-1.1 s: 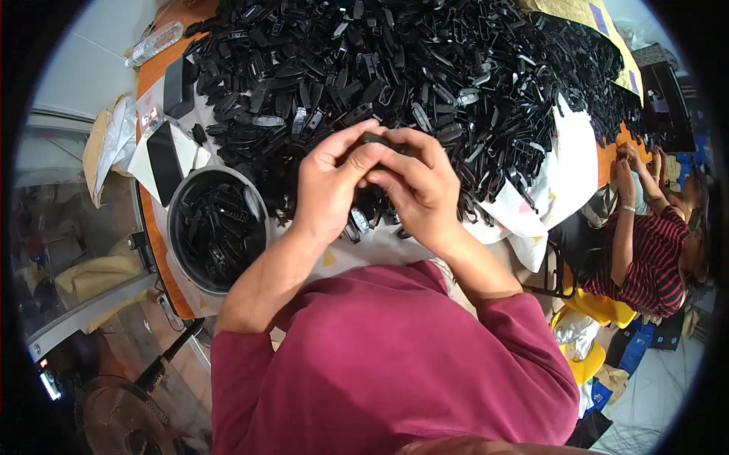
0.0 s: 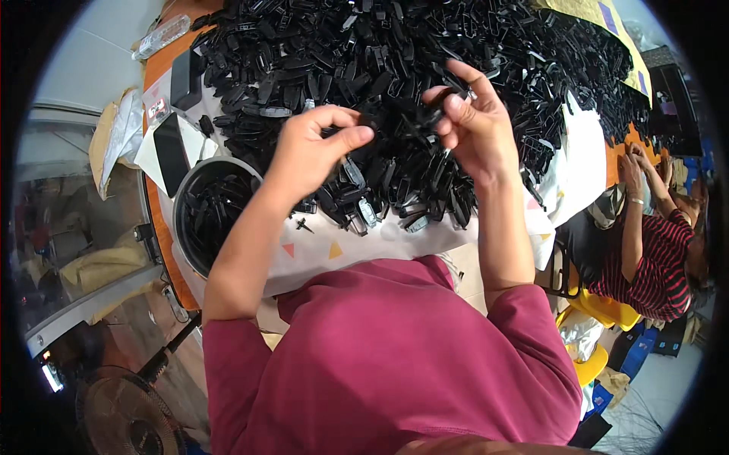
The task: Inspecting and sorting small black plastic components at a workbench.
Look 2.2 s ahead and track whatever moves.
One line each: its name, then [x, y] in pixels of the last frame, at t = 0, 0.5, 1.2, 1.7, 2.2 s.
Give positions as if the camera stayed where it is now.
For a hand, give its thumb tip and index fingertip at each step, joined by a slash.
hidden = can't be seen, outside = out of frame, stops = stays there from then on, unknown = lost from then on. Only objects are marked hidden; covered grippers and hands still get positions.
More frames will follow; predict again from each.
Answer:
black plastic clip cover: [369, 119] [354, 113] [364, 121] [375, 145] [370, 151]
black plastic clip frame: [445, 104] [412, 104] [429, 105] [394, 154] [375, 160]
left hand: [365, 136]/[353, 135] [357, 123]/[349, 106] [361, 137]/[348, 111] [371, 156]/[366, 123] [338, 140]/[361, 136]
right hand: [449, 91]/[447, 69] [426, 103]/[427, 88] [437, 112]/[435, 88] [407, 160]/[397, 133] [377, 167]/[383, 137]

